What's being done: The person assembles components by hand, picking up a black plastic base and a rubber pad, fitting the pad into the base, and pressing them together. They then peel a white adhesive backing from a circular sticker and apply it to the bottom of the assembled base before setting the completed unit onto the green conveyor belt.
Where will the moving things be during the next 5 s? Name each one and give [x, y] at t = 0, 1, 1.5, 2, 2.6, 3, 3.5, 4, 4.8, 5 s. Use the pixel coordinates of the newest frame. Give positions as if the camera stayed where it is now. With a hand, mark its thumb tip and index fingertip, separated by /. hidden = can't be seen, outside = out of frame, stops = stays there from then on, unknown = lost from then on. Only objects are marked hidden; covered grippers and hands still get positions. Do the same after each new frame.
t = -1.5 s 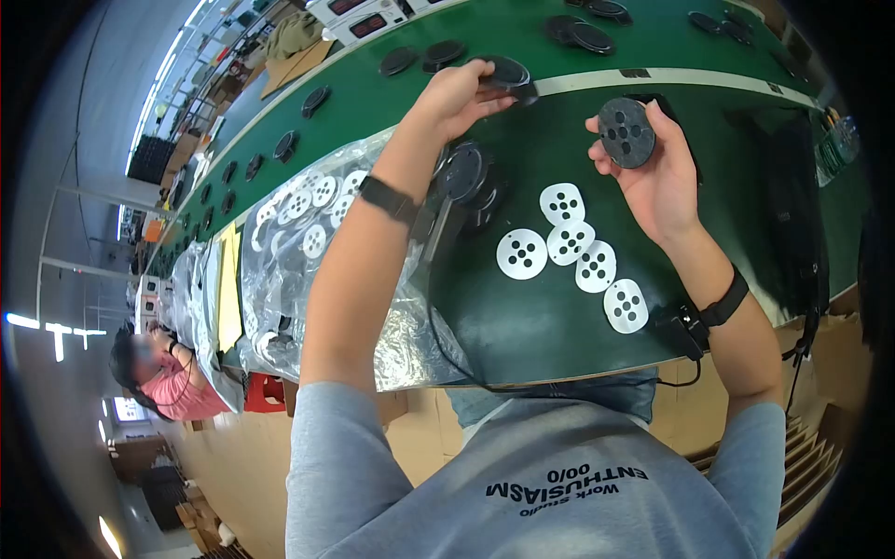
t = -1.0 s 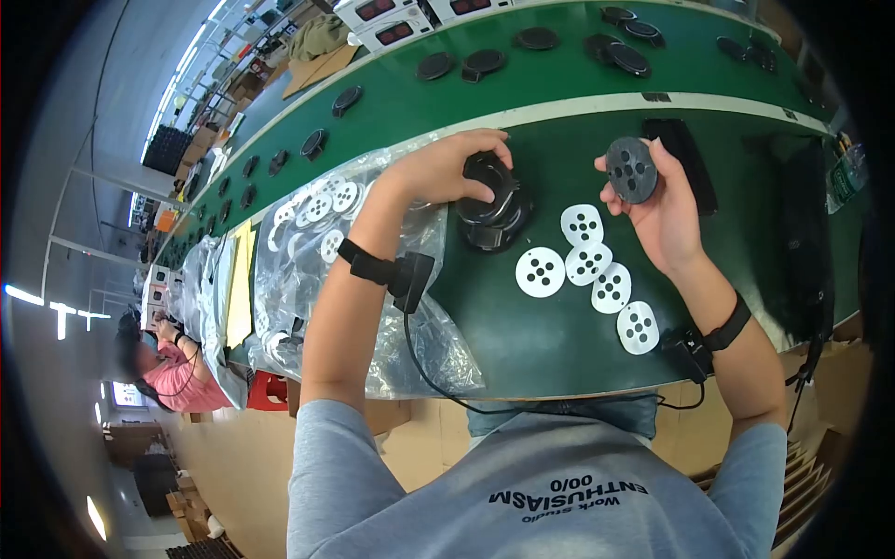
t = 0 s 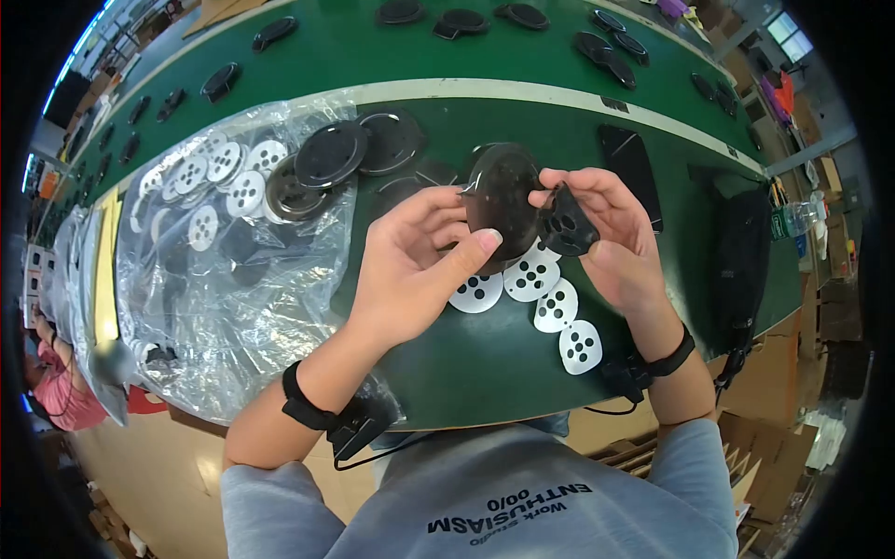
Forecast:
black round plastic base: [502, 200] [495, 210] [503, 221] [506, 239] [502, 239] [504, 241] [510, 241] [518, 240] [562, 178] [570, 94]
black round rubber pad: [565, 221] [567, 202] [548, 215] [539, 224] [537, 226] [532, 227] [520, 238] [528, 238] [564, 176] [570, 92]
left hand: [492, 242]/[486, 199] [486, 236]/[482, 203] [496, 244]/[488, 210] [496, 258]/[491, 219] [499, 262]/[492, 220] [499, 260]/[493, 219] [490, 255]/[483, 214] [502, 262]/[493, 218] [473, 221]/[466, 188] [474, 235]/[463, 215]
right hand: [595, 250]/[565, 172] [608, 221]/[586, 150] [564, 229]/[577, 168] [553, 232]/[567, 186] [555, 232]/[565, 190] [546, 242]/[558, 197] [522, 280]/[537, 222] [522, 283]/[538, 225] [607, 164]/[590, 174] [610, 157]/[594, 136]

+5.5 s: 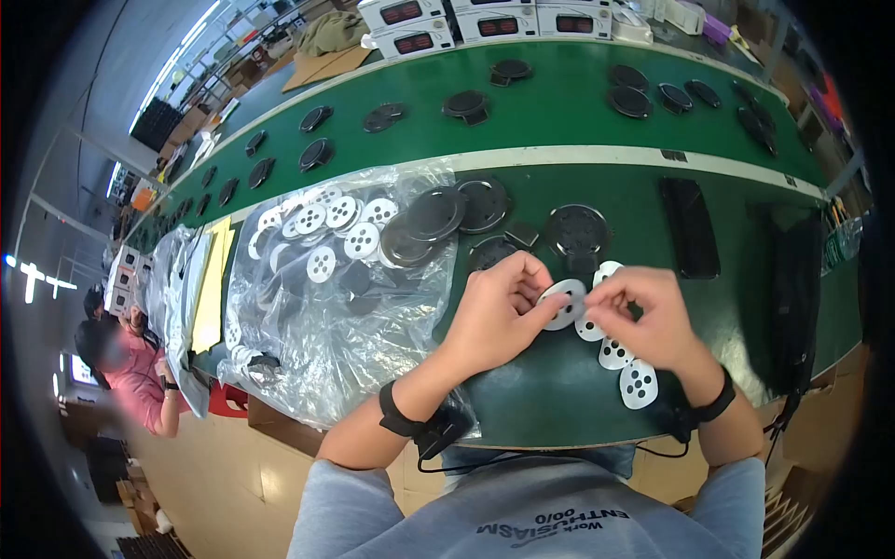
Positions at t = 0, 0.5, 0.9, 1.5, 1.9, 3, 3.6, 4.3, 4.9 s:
black round rubber pad: [561, 305] [583, 279] [579, 282] [579, 287] [581, 287] [588, 291] [532, 251] [608, 288] [637, 235]
white perforated backing paper: [561, 305] [583, 279] [578, 283] [577, 288] [576, 288] [581, 294] [611, 297] [576, 358] [576, 358]
left hand: [567, 306]/[551, 294] [573, 310]/[577, 289] [574, 312]/[573, 296] [577, 316]/[575, 303] [574, 315]/[576, 301] [583, 323]/[587, 304] [501, 257]/[509, 256] [552, 248]/[563, 209] [546, 115]/[528, 102]
right hand: [592, 316]/[594, 301] [594, 303]/[595, 290] [593, 309]/[592, 293] [596, 316]/[596, 309] [600, 318]/[602, 310] [599, 319]/[608, 315] [634, 297]/[635, 300] [625, 305]/[622, 283] [656, 229]/[640, 218]

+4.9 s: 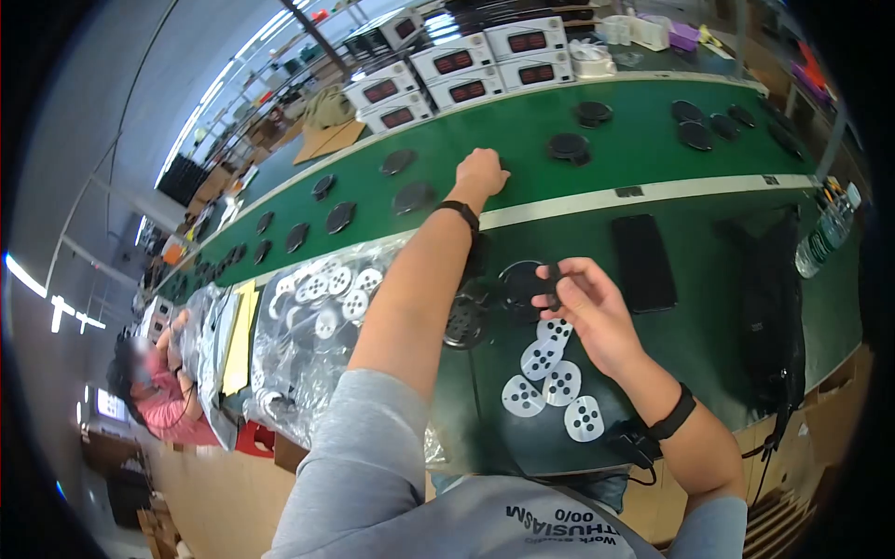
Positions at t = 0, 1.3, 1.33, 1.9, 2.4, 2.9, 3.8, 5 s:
black round rubber pad: [552, 286] [469, 325] [469, 325] [473, 324] [475, 326] [451, 327] [456, 329] [542, 204]
black round plastic base: hidden [469, 325] [469, 326] [458, 330] [452, 333] [456, 330] [460, 330] [543, 205]
left hand: [505, 177]/[490, 167] [494, 366]/[478, 299] [495, 367]/[479, 300] [500, 371]/[490, 306] [499, 371]/[490, 307] [495, 367]/[490, 304] [501, 358]/[488, 305] [378, 318]/[351, 285]
right hand: [562, 281]/[554, 271] [529, 341]/[527, 290] [529, 341]/[527, 291] [530, 333]/[530, 299] [529, 334]/[528, 300] [523, 345]/[520, 309] [519, 355]/[514, 319] [586, 257]/[597, 234]

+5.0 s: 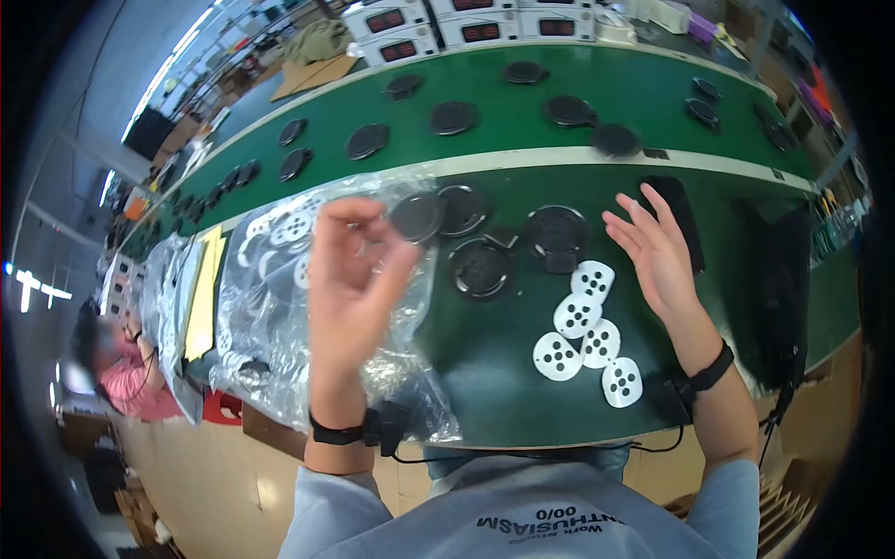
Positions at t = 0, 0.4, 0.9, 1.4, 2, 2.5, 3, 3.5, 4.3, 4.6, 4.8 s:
black round rubber pad: [614, 138] [685, 125] stops
black round plastic base: [614, 140] [685, 125] stops
black round rubber pad: [303, 271] [303, 271] [303, 271] [297, 294] [478, 261] [567, 267] stops
white perforated backing paper: [303, 271] [303, 271] [303, 271] [297, 294] [478, 258] [564, 268] [566, 270] [558, 272] stops
left hand: [411, 254]/[377, 205] [302, 352]/[294, 327] [316, 289]/[304, 262] [305, 301]/[292, 278] [456, 253]/[463, 246] [561, 301]/[557, 276] [556, 300]/[559, 283] [556, 305]/[559, 292] stops
right hand: [641, 206]/[640, 186] [613, 236]/[602, 210] [607, 242]/[590, 221] [605, 247]/[585, 228] [576, 298]/[577, 290] [572, 296]/[576, 276] [577, 294]/[578, 277] [578, 303]/[576, 291] stops

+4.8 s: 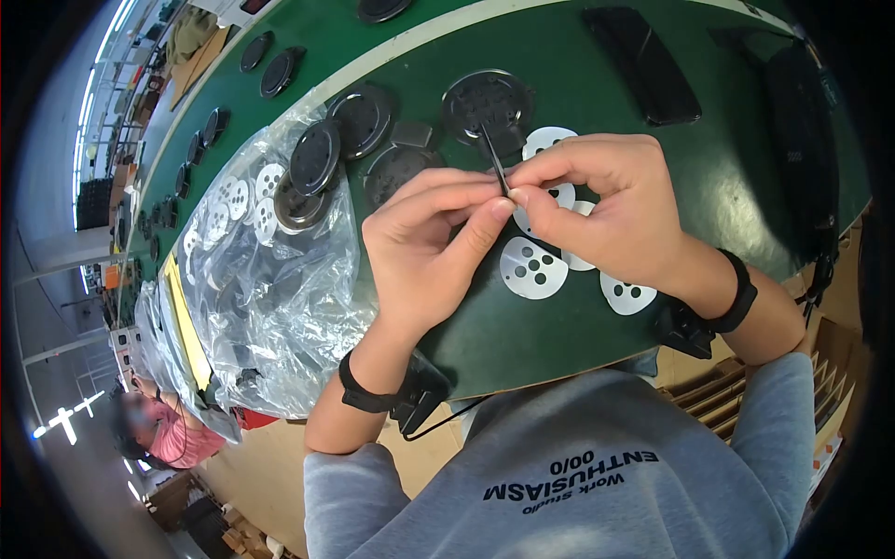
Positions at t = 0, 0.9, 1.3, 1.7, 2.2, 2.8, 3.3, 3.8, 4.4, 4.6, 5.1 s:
black round rubber pad: [495, 159] [396, 141] [455, 236] [491, 128] [562, 25] [594, 22] [617, 100] [451, 149] [435, 161] [432, 163] [400, 179]
white perforated backing paper: [496, 159] [521, 243] [512, 250] stops
black round plastic base: [234, 42] [234, 42] [234, 42] [234, 42] [290, 6] outside [406, 60] [438, 172] [395, 200] [389, 203] [394, 193]
left hand: [504, 210]/[499, 187] [370, 172]/[382, 168] [457, 195]/[469, 200] [480, 198]/[484, 194] outside/[276, 4] outside [394, 140]/[359, 51] [474, 216]/[441, 129] [483, 220]/[449, 135] [480, 217]/[450, 134] [477, 218]/[441, 128]
right hand: [528, 200]/[523, 180] [538, 190]/[553, 185] [519, 282]/[501, 209] [558, 132]/[524, 103] [589, 50]/[567, 45] [586, 57]/[575, 45] [604, 149]/[573, 47] [547, 146]/[523, 72] [535, 142]/[513, 80] [533, 144]/[514, 83] [523, 186]/[508, 107]

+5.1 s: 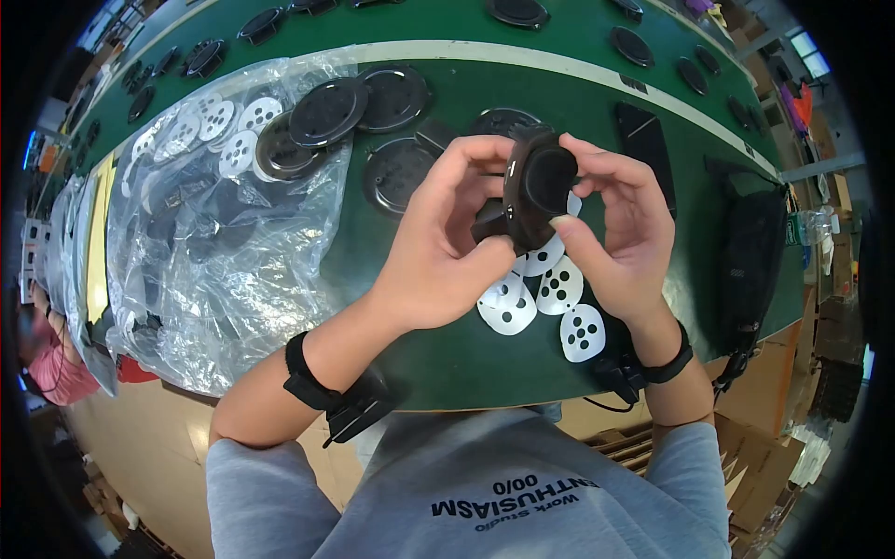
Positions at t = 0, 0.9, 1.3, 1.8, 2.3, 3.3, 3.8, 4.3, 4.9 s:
black round rubber pad: [551, 179] [601, 171] [633, 28] [633, 28] [633, 28] hidden hidden hidden hidden
black round plastic base: [538, 187] [598, 174] [633, 30] [633, 30] [633, 30] hidden hidden hidden hidden
black rubber pad with white backing: hidden hidden hidden hidden [275, 238] [544, 192] [534, 199] [537, 205] [536, 212]
left hand: [517, 238]/[522, 148] [518, 235]/[512, 152] [190, 312]/[179, 285] [200, 222]/[188, 195] [249, 268]/[248, 234] [527, 238]/[522, 215] [526, 249]/[521, 227] [528, 246]/[525, 225] [533, 252]/[531, 236]
right hand: [558, 227]/[582, 161] [611, 160]/[609, 179] [624, 142]/[607, 114] [604, 154]/[586, 122] [563, 212]/[544, 218] [553, 233]/[560, 216] [555, 244]/[553, 229] [562, 248]/[557, 232] [560, 251]/[559, 236]

